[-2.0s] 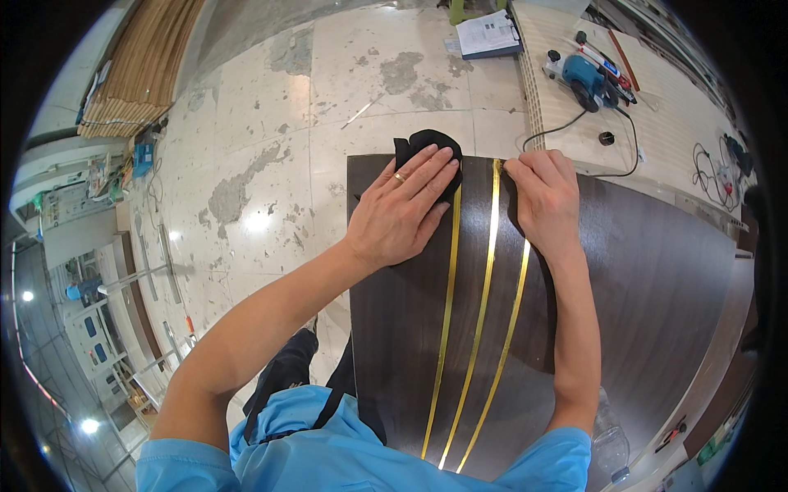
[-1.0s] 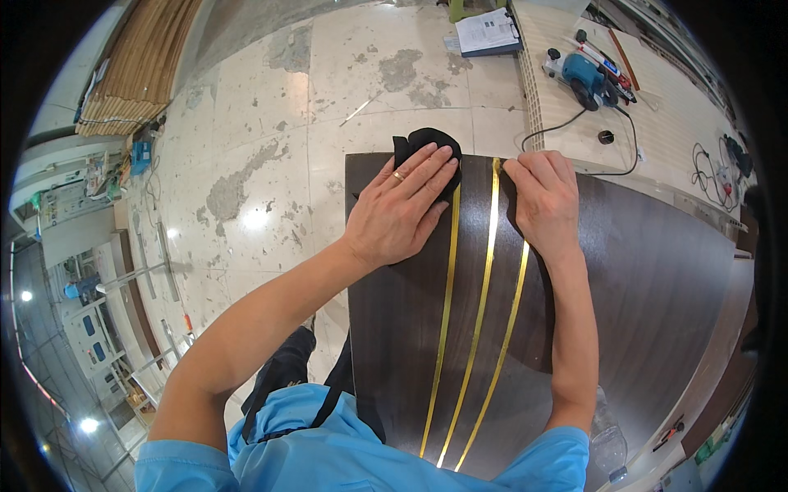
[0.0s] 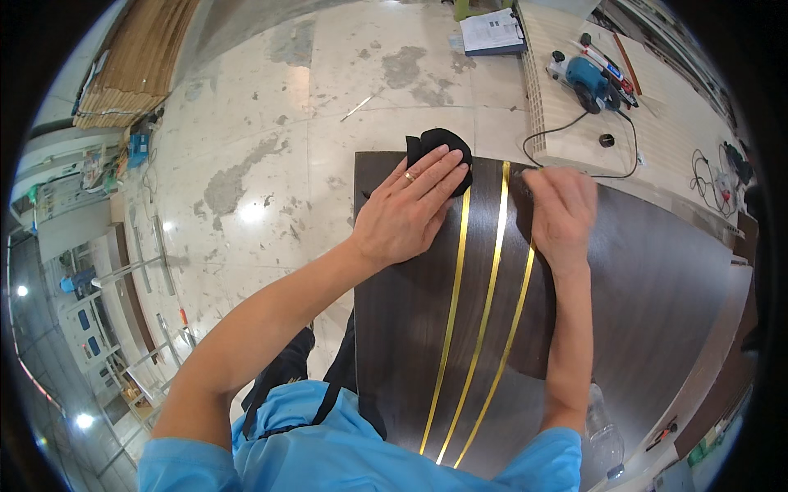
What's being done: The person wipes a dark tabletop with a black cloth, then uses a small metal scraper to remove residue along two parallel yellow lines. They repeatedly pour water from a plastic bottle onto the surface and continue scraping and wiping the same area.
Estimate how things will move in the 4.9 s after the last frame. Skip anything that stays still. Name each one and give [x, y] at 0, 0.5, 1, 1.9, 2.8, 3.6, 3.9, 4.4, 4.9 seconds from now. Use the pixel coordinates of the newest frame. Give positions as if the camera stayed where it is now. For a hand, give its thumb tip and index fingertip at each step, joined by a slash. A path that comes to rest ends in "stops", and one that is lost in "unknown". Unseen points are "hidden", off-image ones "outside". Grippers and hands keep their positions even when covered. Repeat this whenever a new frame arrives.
black cloth: [441, 150] [415, 235] [417, 288] stops
small metal scraper: [522, 173] [425, 213] [475, 234] [485, 161] hidden hidden hidden hidden hidden
left hand: [443, 204]/[464, 171] [411, 205]/[426, 201] [449, 264]/[452, 229] [479, 163]/[481, 158] [480, 164]/[485, 158] [475, 164]/[483, 159] [471, 163]/[482, 160] [466, 166]/[484, 161] [463, 171]/[485, 166]
right hand: [538, 190]/[532, 173] [422, 235]/[420, 219] [483, 241]/[480, 236] [562, 246]/[570, 229] [558, 245]/[565, 229] stops

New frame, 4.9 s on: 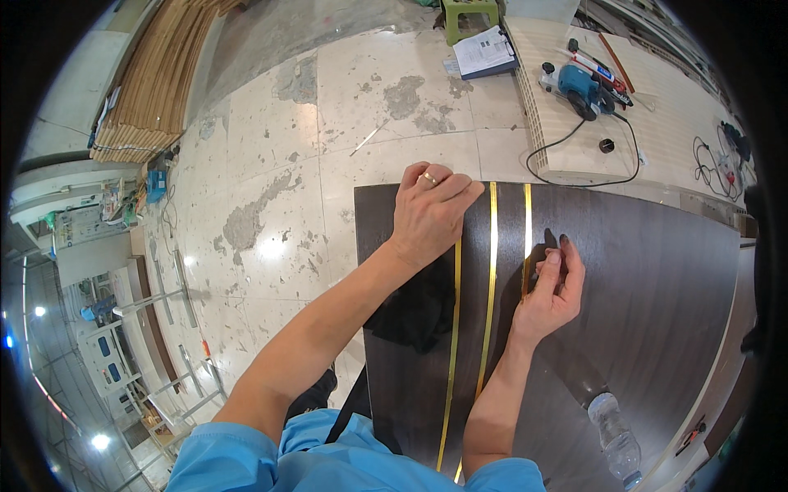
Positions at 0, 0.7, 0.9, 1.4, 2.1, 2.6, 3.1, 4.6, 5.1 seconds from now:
black cloth: [416, 311] [416, 311] [416, 311] [416, 311] [416, 311] [416, 311] [416, 311] [423, 326] [365, 235]
small metal scraper: hidden hidden hidden hidden hidden hidden [480, 216] [467, 329] [568, 282]
left hand: [458, 197]/[478, 190] [459, 193]/[478, 184] [457, 197]/[479, 186] [455, 197]/[476, 188] [457, 191]/[476, 182] [455, 196]/[477, 185] [471, 226]/[477, 206] [438, 314]/[449, 297] [462, 230]/[466, 205]
right hand: [554, 255]/[560, 238] [554, 254]/[560, 237] [554, 253]/[560, 236] [554, 252]/[560, 235] [553, 252]/[559, 235] [552, 249]/[559, 233] [523, 256]/[534, 232] [470, 336]/[466, 342] [563, 296]/[562, 286]

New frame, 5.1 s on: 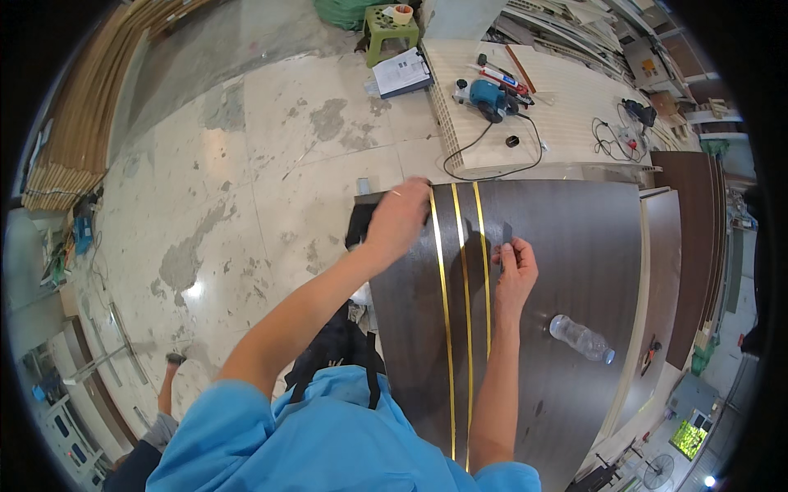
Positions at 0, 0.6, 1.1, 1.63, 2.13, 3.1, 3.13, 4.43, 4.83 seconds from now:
black cloth: [363, 225] [408, 284] [388, 247] [401, 196] [394, 198] stops
small metal scraper: [507, 235] [517, 291] [482, 217] [469, 225] [459, 218] [460, 240] stops
left hand: [426, 215]/[428, 196] [440, 338]/[464, 324] [417, 295]/[441, 283] [407, 219]/[418, 196] [399, 221]/[408, 199] stops
right hand: [507, 245]/[503, 239] [516, 295]/[513, 290] [488, 223]/[490, 213] [475, 234]/[470, 226] [470, 226]/[463, 219] [472, 247]/[465, 240] stops

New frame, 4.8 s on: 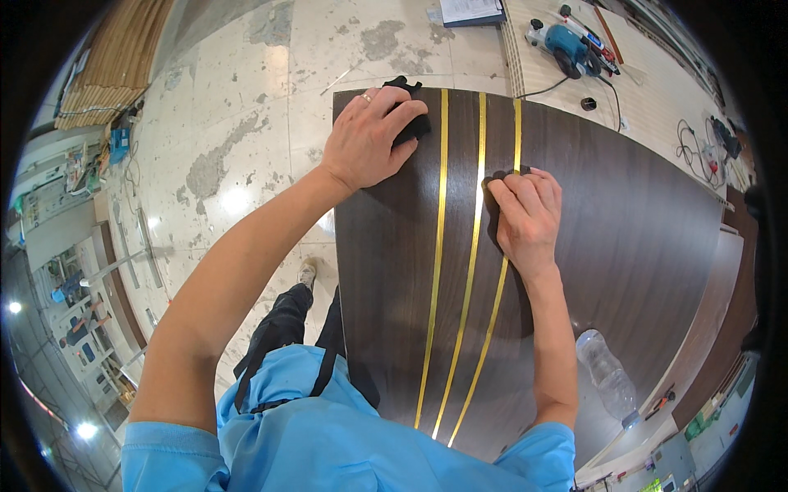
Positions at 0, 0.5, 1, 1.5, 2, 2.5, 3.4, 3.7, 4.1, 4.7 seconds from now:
black cloth: [410, 114] [414, 114] [414, 107] [471, 300] [447, 330] [427, 281] [430, 277] [431, 273] [435, 267] [417, 394]
small metal scraper: [488, 181] [484, 233] [480, 277] [520, 338] [472, 343] [485, 318] [468, 322] [559, 372] [519, 399] [526, 396]
left hand: [411, 140]/[421, 110] [412, 132]/[425, 108] [424, 139]/[430, 111] [459, 340]/[485, 331] [441, 326]/[446, 300] [439, 254]/[436, 228] [443, 250]/[441, 222] [442, 243]/[444, 221] [453, 236]/[460, 214] [439, 382]/[455, 367]
right hand: [505, 198]/[494, 184] [500, 248]/[490, 236] [492, 292]/[484, 284] [521, 343]/[526, 339] [475, 352]/[481, 345] [490, 325]/[489, 320] [481, 331]/[472, 326] [544, 375]/[548, 371] [516, 401]/[527, 397] [524, 397]/[533, 391]

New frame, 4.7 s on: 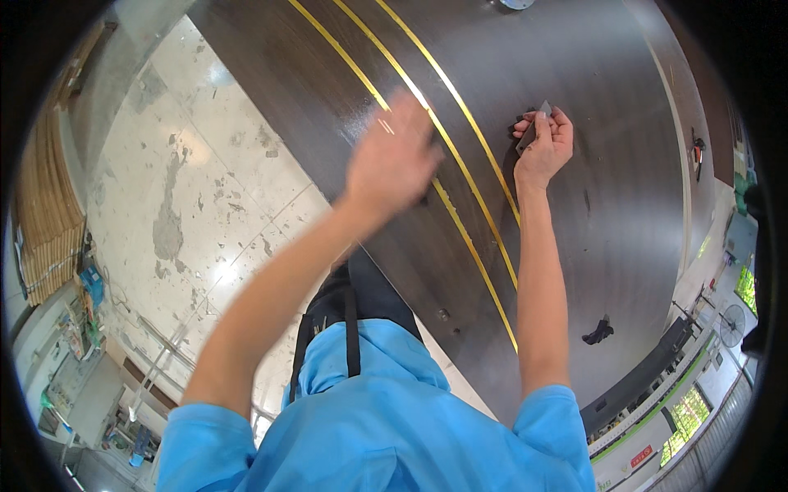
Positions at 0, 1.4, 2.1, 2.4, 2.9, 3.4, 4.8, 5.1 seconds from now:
black cloth: [425, 184] [357, 141] stops
small metal scraper: [543, 113] [430, 156] [429, 154] [430, 156] [430, 160] [431, 162] [441, 179] [443, 179]
left hand: [434, 150]/[427, 109] [346, 112]/[326, 87] stops
right hand: [541, 112]/[544, 105] [446, 155]/[437, 155] [449, 154]/[438, 153] [451, 156]/[438, 156] [451, 157]/[437, 158] [455, 161]/[439, 160] [466, 177]/[449, 178] [465, 177]/[451, 177]

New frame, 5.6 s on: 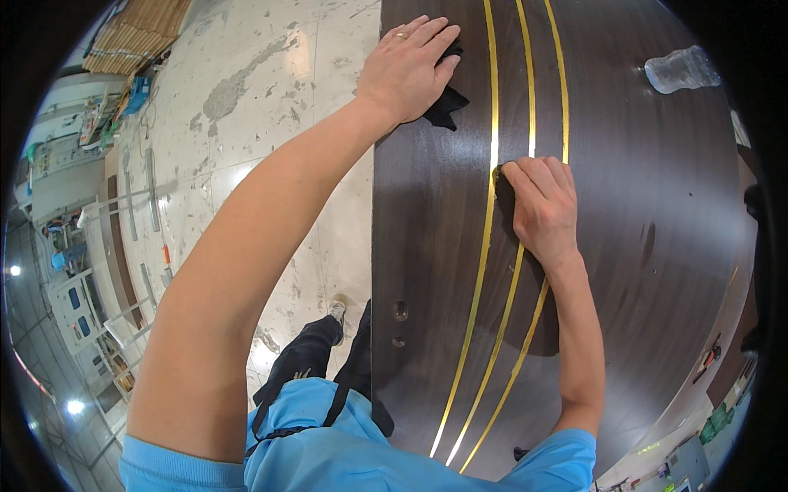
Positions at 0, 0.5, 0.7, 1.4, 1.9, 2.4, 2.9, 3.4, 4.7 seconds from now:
black cloth: [446, 98] [444, 98] [443, 98] [442, 98] [442, 99] [444, 99] [444, 372] [491, 326] [491, 326]
small metal scraper: [500, 169] [498, 175] [499, 176] [496, 191] [496, 193] [533, 204] [634, 322] [626, 312] [631, 297]
clear plastic water bottle: [681, 70] [681, 70] [681, 70] [681, 70] [681, 70] [681, 70] [681, 70] [681, 70] [421, 282]
right hand: [522, 187]/[508, 169] [520, 193]/[507, 177] [520, 195]/[507, 178] [515, 210]/[506, 192] [515, 214]/[504, 195] [549, 221]/[547, 205] [628, 328]/[634, 313] [642, 310]/[648, 309] [640, 291]/[646, 285]

